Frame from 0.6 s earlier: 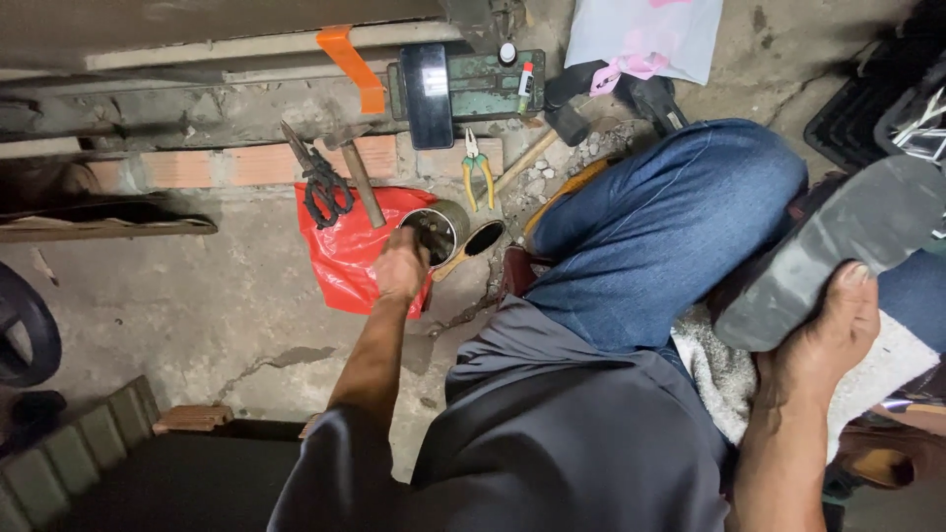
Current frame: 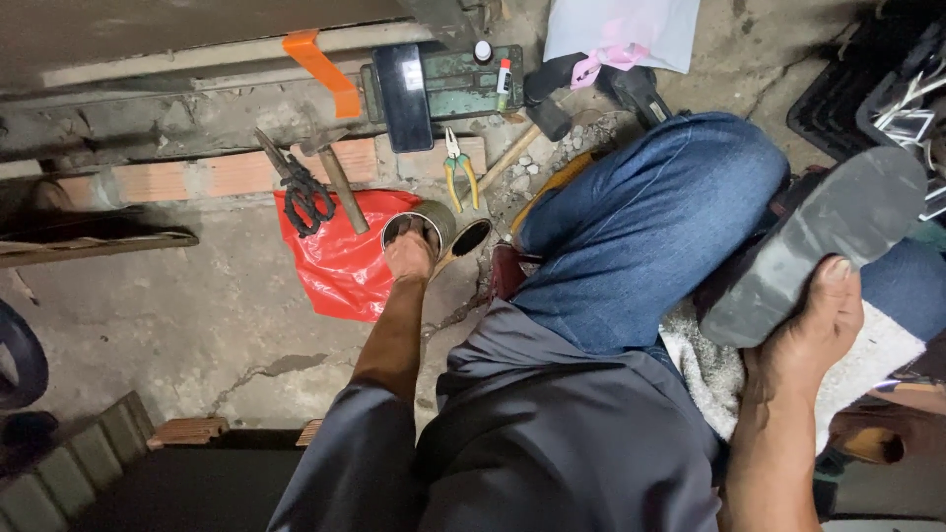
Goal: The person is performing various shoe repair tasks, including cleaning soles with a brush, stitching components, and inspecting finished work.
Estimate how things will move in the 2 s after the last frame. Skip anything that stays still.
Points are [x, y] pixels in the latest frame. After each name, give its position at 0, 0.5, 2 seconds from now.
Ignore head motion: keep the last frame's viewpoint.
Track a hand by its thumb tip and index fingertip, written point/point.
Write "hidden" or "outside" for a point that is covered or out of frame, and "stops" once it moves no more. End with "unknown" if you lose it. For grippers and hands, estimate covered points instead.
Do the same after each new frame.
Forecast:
sandal with dark grey sole: [813, 247] [815, 243] [870, 216]
wooden-handled knife: hidden [339, 206] [688, 221]
left hand: [429, 233]/[418, 227] [315, 217]/[328, 198] [662, 249]/[685, 214]
right hand: [841, 269]/[819, 235] [842, 266]/[819, 237] [892, 217]/[868, 215]

